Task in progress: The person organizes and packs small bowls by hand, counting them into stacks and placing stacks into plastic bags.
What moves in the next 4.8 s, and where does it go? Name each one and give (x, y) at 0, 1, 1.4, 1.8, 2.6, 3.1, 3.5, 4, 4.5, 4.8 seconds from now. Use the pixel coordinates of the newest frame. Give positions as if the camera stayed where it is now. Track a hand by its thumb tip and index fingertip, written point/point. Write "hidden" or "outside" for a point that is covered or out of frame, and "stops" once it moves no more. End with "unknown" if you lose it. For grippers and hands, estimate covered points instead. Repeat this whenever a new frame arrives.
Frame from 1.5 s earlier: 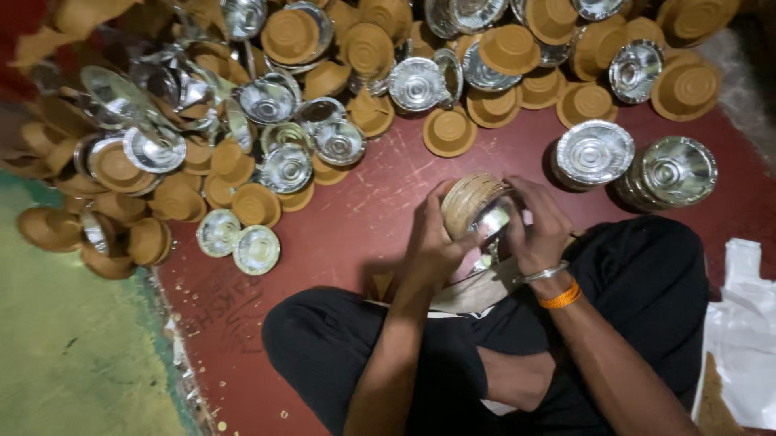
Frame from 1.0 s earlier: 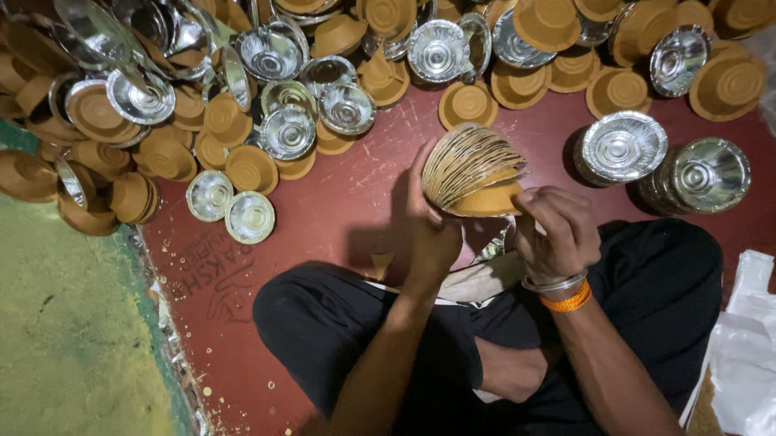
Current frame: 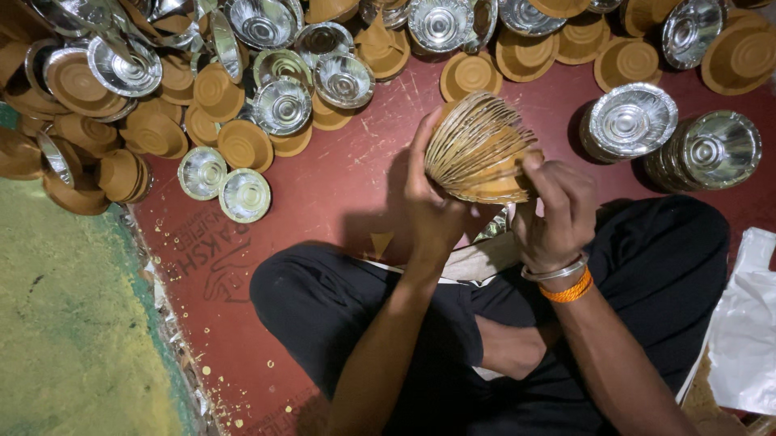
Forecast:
stack of foil-lined paper bowls: (481, 150) (487, 158) (491, 163) (485, 205) (497, 218) stops
short stack of foil-lined paper bowls: hidden hidden hidden (450, 147) (392, 149) stops
thin translucent plastic bag: hidden hidden hidden hidden outside (491, 183) (539, 168) (537, 155) (500, 175) (493, 189)
left hand: (478, 167)/(435, 112) (486, 170)/(446, 117) (492, 170)/(450, 117) (455, 169)/(437, 133) (419, 257)/(358, 226) outside outside (515, 194)/(512, 181) (477, 145)/(476, 142) (487, 159)/(486, 154)
right hand: (530, 184)/(533, 161) (524, 181)/(536, 150) (516, 183)/(541, 161) (498, 194)/(512, 170) outside (521, 161)/(523, 167) (562, 155)/(563, 165) (561, 151)/(561, 158) (560, 164)/(556, 160) (513, 170)/(514, 164)

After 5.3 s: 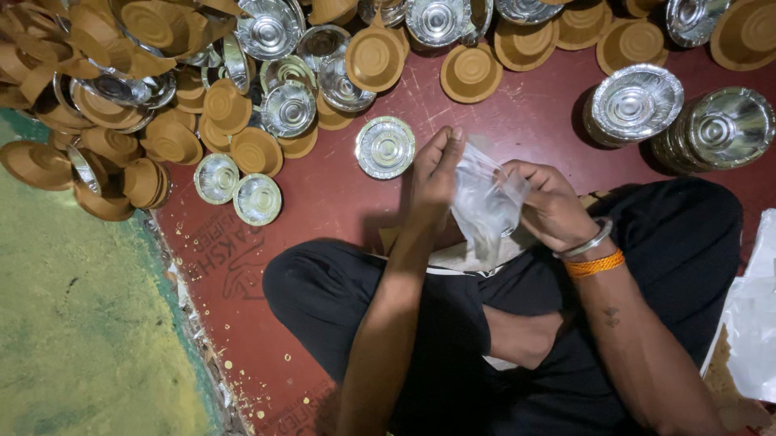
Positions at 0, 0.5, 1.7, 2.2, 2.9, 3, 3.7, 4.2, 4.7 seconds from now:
stack of foil-lined paper bowls: (489, 211) (482, 219) (518, 202) (499, 199) (502, 203) (493, 212) (508, 180) hidden hidden
short stack of foil-lined paper bowls: (386, 148) (386, 148) (386, 148) (386, 148) (386, 148) (386, 148) (386, 148) (386, 148) (395, 126)
thin translucent plastic bag: (485, 200) (490, 186) (518, 192) (499, 191) (501, 188) (493, 205) (508, 164) hidden hidden
left hand: (459, 128)/(472, 149) (477, 171)/(486, 174) (513, 172)/(509, 164) (493, 155)/(488, 154) (501, 159)/(499, 177) (494, 157)/(484, 169) (486, 148)/(477, 156) (446, 132)/(439, 135) (384, 132)/(354, 139)
right hand: (509, 184)/(491, 184) (503, 198)/(519, 143) (530, 158)/(527, 151) (506, 176)/(505, 160) (512, 159)/(510, 149) (499, 174)/(495, 157) (527, 163)/(524, 149) (622, 243)/(640, 206) (744, 187)/outside

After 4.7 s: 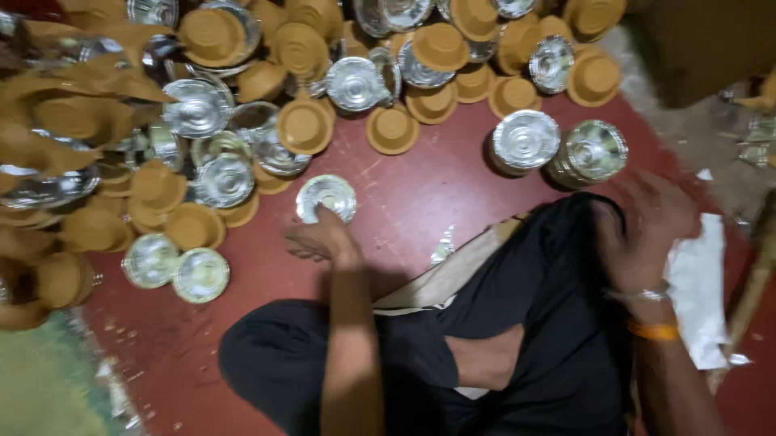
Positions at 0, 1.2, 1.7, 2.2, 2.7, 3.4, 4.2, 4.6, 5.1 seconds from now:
stack of silver paper bowls: (525, 142) (411, 193) (381, 185) (375, 187) (369, 188) (366, 188) (365, 190) (436, 236) (416, 238)
stack of greenish foil paper bowls: hidden hidden hidden hidden hidden hidden hidden (355, 201) (336, 200)
thin translucent plastic bag: hidden hidden hidden hidden hidden hidden hidden (668, 275) (708, 279)
left hand: (317, 208)/(290, 218) (420, 211)/(385, 180) (406, 216)/(359, 171) (398, 206)/(344, 171) (397, 204)/(340, 171) (394, 203)/(345, 171) (404, 204)/(349, 168) (348, 206)/(324, 197) (450, 212)/(434, 189)
right hand: (596, 209)/(614, 181) (439, 185)/(444, 164) (442, 190)/(431, 191) (445, 200)/(430, 189) (442, 206)/(426, 193) (433, 207)/(426, 191) (426, 210)/(434, 193) (444, 238)/(435, 210) (692, 327)/(709, 323)

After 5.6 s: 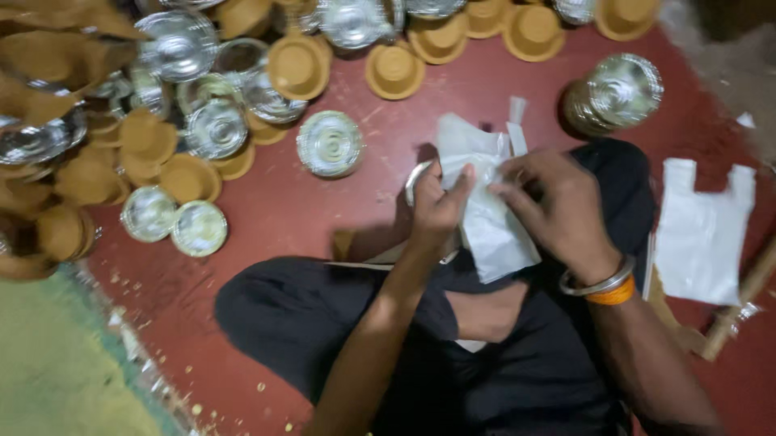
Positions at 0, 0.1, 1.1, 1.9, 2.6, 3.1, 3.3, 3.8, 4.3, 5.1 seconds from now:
stack of silver paper bowls: (418, 185) (418, 185) (418, 185) (418, 185) (418, 185) (431, 208) (418, 160) (419, 155) (460, 194) (417, 158)
thin translucent plastic bag: (487, 200) (463, 188) (461, 191) (474, 184) (443, 190) (435, 170) (425, 158) (431, 157) (467, 187) (428, 160)
left hand: (478, 176)/(484, 163) (452, 164)/(456, 149) (436, 165)/(429, 184) (443, 160)/(443, 145) (428, 148)/(432, 162) (420, 152)/(429, 160) (374, 152)/(386, 146) (421, 164)/(405, 157) (454, 162)/(450, 160) (415, 142)/(408, 153)
right hand: (503, 193)/(514, 173) (493, 170)/(508, 148) (483, 165)/(474, 157) unknown

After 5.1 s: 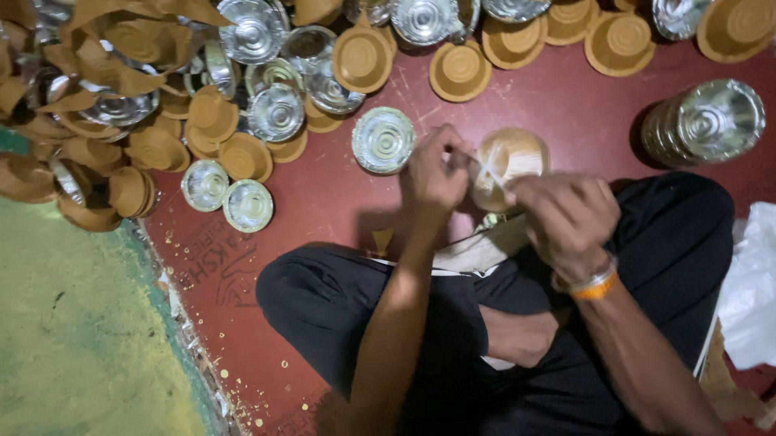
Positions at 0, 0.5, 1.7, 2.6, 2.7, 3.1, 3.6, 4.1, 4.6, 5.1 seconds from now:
stack of silver paper bowls: (509, 167) (529, 195) hidden hidden hidden hidden hidden hidden hidden hidden
stack of greenish foil paper bowls: (383, 139) (383, 139) (383, 139) (513, 150) (503, 142) (488, 142) (490, 145) (492, 144) stops
thin translucent plastic bag: (502, 165) (529, 179) hidden hidden hidden hidden hidden hidden hidden hidden
left hand: (486, 141)/(475, 152) (530, 166)/(534, 169) (410, 108)/(415, 119) (513, 181)/(486, 115) (504, 170)/(471, 108) (494, 166)/(451, 105) (492, 164)/(448, 108) (485, 156)/(446, 107) (488, 158)/(453, 108) (495, 155)/(460, 108)
right hand: (522, 197)/(519, 186) (541, 152)/(540, 144) outside (564, 149)/(566, 136) (559, 148)/(563, 143) (539, 165)/(539, 166) (539, 170)/(533, 169) (531, 172)/(539, 147) (520, 168)/(544, 149) (522, 173)/(540, 161)

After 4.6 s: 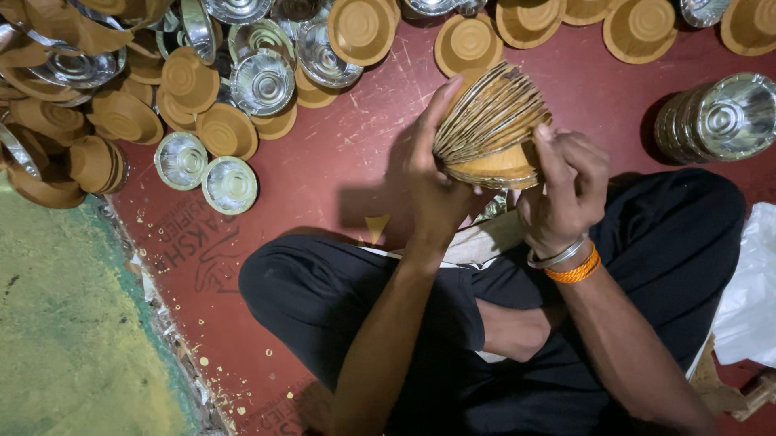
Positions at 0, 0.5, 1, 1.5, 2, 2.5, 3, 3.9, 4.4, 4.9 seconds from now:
stack of greenish foil paper bowls: (492, 127) (493, 130) (500, 133) (475, 198) stops
short stack of foil-lined paper bowls: hidden hidden hidden (415, 108) (391, 115) stops
thin translucent plastic bag: hidden hidden hidden outside outside (570, 209) (584, 174) (563, 189) (506, 202) (514, 173)
white plastic bag: hidden hidden hidden hidden hidden hidden (644, 234) outside outside outside
left hand: (484, 143)/(446, 85) (491, 140)/(455, 85) (497, 161)/(465, 97) (412, 117)/(359, 97) (598, 214)/(599, 196) (578, 202)/(579, 185) (595, 195)/(552, 197) (549, 150)/(550, 145) (508, 148)/(486, 167) (468, 114)/(470, 123)
right hand: (518, 154)/(548, 133) (520, 160)/(544, 147) (527, 160)/(542, 149) (738, 244)/outside outside (615, 208)/(614, 191) (671, 184)/(659, 168) outside (515, 162)/(520, 163) (503, 356)/(497, 354)

